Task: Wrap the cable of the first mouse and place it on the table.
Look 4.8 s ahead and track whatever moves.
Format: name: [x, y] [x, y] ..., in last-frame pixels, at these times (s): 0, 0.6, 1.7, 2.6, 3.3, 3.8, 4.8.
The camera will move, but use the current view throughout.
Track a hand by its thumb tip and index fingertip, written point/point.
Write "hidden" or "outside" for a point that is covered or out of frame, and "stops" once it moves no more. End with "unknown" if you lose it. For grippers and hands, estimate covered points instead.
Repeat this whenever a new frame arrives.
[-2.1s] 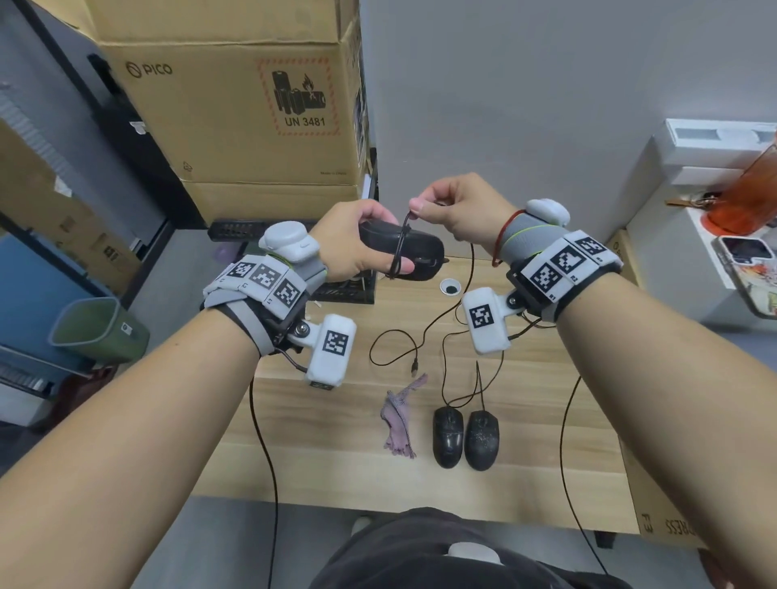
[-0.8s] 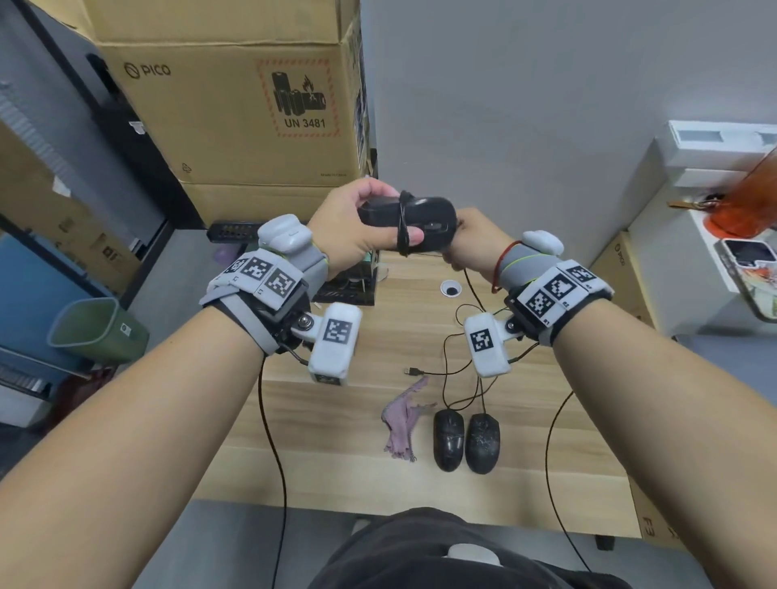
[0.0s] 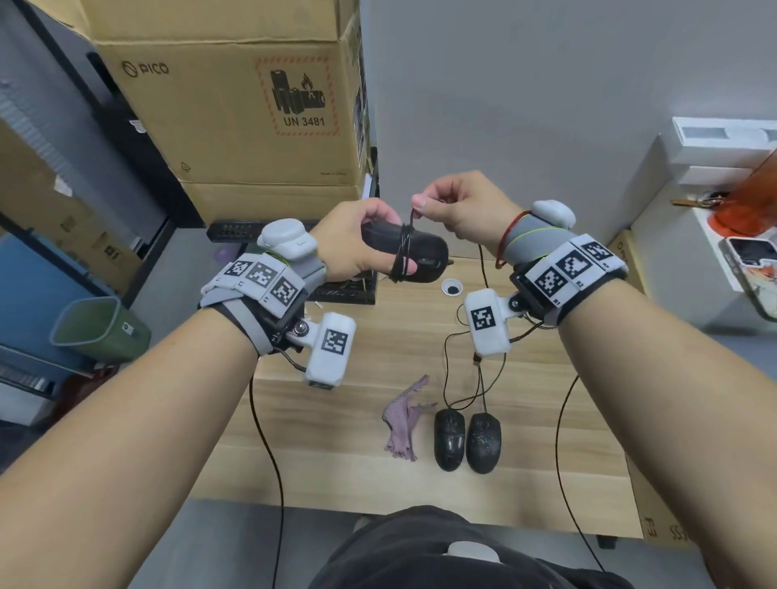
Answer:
black wired mouse: [406, 250] [378, 207] [373, 201] [380, 213] [386, 214] [390, 223] [385, 248]
left hand: [411, 269]/[397, 233] [394, 219]/[364, 195] [390, 208]/[357, 191] [372, 212]/[378, 209] [385, 214]/[393, 193] [396, 221]/[397, 197] [382, 234]/[395, 222]
right hand: [410, 198]/[417, 216] [394, 246]/[398, 266] [396, 247]/[392, 264] [390, 222]/[395, 252] [401, 209]/[420, 226] [402, 217]/[411, 198] [410, 236]/[396, 221]

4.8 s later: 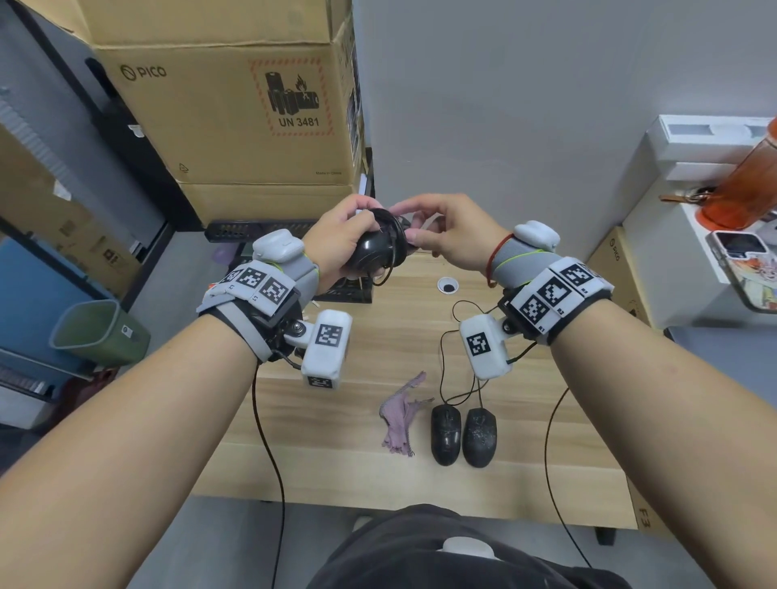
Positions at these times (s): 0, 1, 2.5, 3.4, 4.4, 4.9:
black wired mouse: [378, 243] [371, 278] [349, 361] [368, 320] [369, 315] [375, 309]
small purple towel: [399, 415] [399, 415] [400, 410] [397, 377] [392, 361] [407, 390]
left hand: [375, 229]/[387, 217] [366, 262]/[380, 267] [341, 348]/[345, 355] [357, 309]/[363, 315] [356, 304]/[363, 307] [364, 293]/[365, 301]
right hand: [403, 231]/[389, 216] [398, 251]/[396, 247] [388, 404]/[388, 398] [389, 367]/[394, 362] [375, 346]/[376, 342] [383, 372]/[387, 371]

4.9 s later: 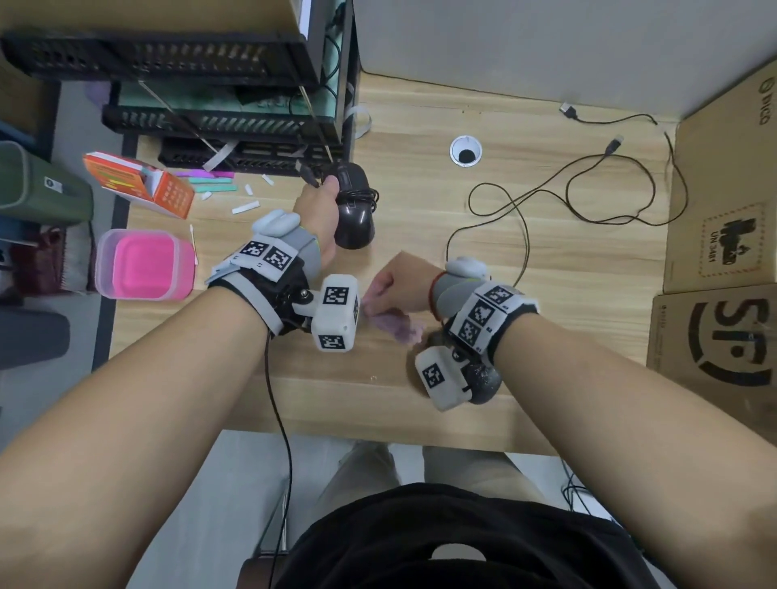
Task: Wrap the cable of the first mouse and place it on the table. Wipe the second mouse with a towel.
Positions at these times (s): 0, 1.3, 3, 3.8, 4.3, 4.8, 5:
black wired mouse: [352, 206] [392, 160] [382, 163] stops
glossy black wired mouse: [442, 345] [442, 345] [442, 345] [442, 345] [438, 365] [415, 303] [410, 286]
small purple towel: [396, 323] [379, 329] [366, 334] [464, 346] [453, 341] [452, 297] [439, 258]
left hand: [332, 181]/[336, 189] [375, 169]/[365, 150] [320, 334]/[329, 325] [436, 351]/[440, 364] [418, 337]/[427, 352] [413, 271]/[429, 294] [407, 234]/[440, 268]
right hand: [363, 311]/[369, 306] [395, 166]/[403, 158] [375, 355]/[383, 332] [478, 351]/[471, 343] [474, 344]/[467, 342] [463, 309]/[459, 306] [461, 279]/[456, 251]

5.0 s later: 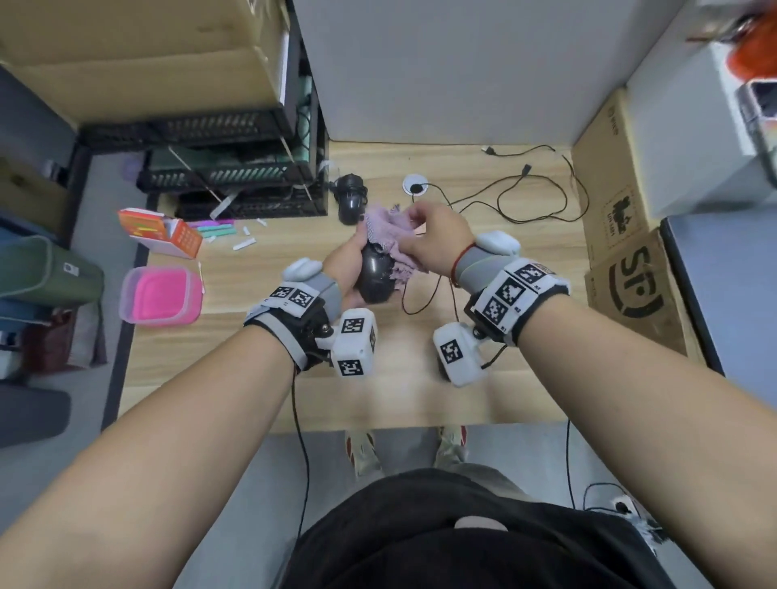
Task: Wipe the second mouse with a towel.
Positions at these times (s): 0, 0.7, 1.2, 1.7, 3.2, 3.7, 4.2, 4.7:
glossy black wired mouse: [375, 267] [349, 201] [354, 203] [351, 194] [361, 198] [359, 202] [360, 196] [362, 202]
small purple towel: [390, 234] [377, 191] [371, 182] [375, 181] [368, 148] [369, 158] [372, 157] [379, 157]
left hand: [363, 219]/[395, 247] [328, 150]/[366, 175] [325, 153]/[372, 172] [322, 152]/[355, 174] [361, 145]/[388, 163] [364, 146]/[396, 152] [352, 143]/[388, 150] [340, 101]/[408, 138]
right hand: [405, 242]/[399, 224] [368, 193]/[371, 171] [353, 180]/[362, 178] [362, 174]/[372, 175] [355, 146]/[360, 134] [353, 159]/[369, 148] [358, 146]/[374, 139] [367, 148]/[386, 140]

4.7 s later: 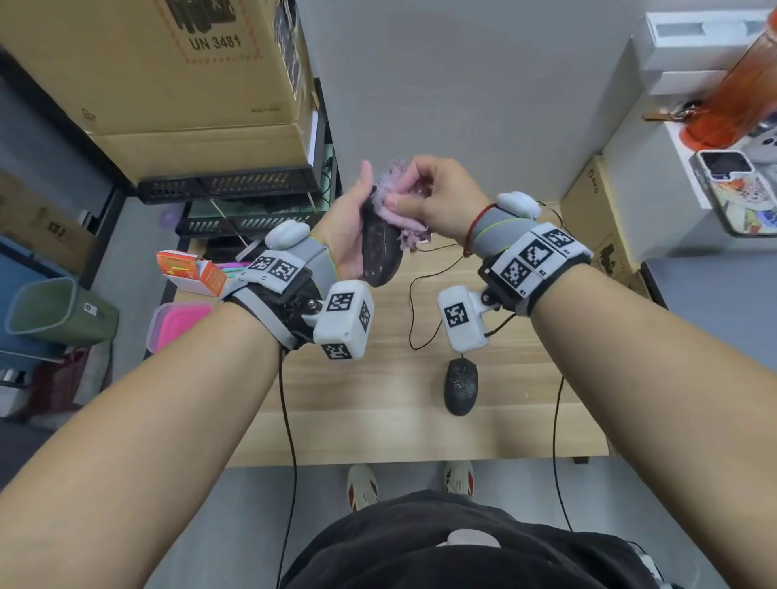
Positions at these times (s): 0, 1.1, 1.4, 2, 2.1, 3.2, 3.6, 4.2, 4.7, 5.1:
glossy black wired mouse: [380, 245] [381, 245] [366, 248] [378, 246] [380, 240] [371, 214] [364, 209] [369, 222] [375, 237] [379, 236]
small purple towel: [396, 209] [394, 195] [381, 229] [404, 210] [419, 214] [408, 244] [396, 228] [395, 221] [395, 197] [404, 198]
left hand: [367, 167]/[420, 195] [365, 164]/[398, 219] [358, 158]/[387, 219] [363, 166]/[407, 204] [359, 160]/[402, 219] [349, 148]/[365, 194] [371, 202]/[379, 219] [347, 166]/[395, 192] [355, 171]/[390, 217] [381, 161]/[407, 217]
right hand: [386, 202]/[403, 196] [383, 183]/[398, 185] [368, 225]/[381, 220] [389, 201]/[392, 194] [407, 196]/[413, 197] [402, 238]/[396, 224] [385, 210]/[384, 208] [388, 221]/[389, 209] [385, 186]/[391, 187] [390, 180]/[398, 178]

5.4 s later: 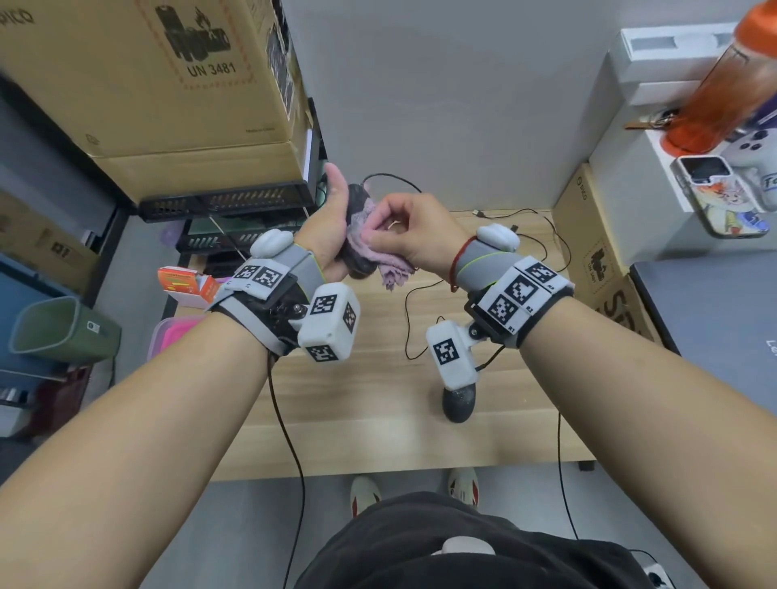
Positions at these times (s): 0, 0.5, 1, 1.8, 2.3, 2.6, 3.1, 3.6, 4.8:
glossy black wired mouse: [357, 232] [345, 216] [349, 213] [355, 216] [352, 211] [362, 226] [365, 233] [364, 251] [364, 253]
small purple towel: [378, 248] [364, 250] [367, 249] [376, 248] [368, 245] [400, 226] [390, 237] [371, 234] [410, 222]
left hand: [335, 164]/[395, 217] [342, 170]/[371, 196] [341, 173]/[359, 202] [348, 174]/[364, 206] [340, 169]/[351, 200] [362, 170]/[378, 202] [369, 176]/[390, 207] [368, 178]/[379, 210] [396, 205]/[395, 230]
right hand: [362, 237]/[372, 231] [352, 256]/[360, 250] [354, 249]/[365, 244] [363, 248]/[374, 244] [351, 254]/[368, 247] [382, 215]/[397, 214] [370, 225]/[386, 218] [356, 240]/[372, 227] [405, 220]/[412, 226]

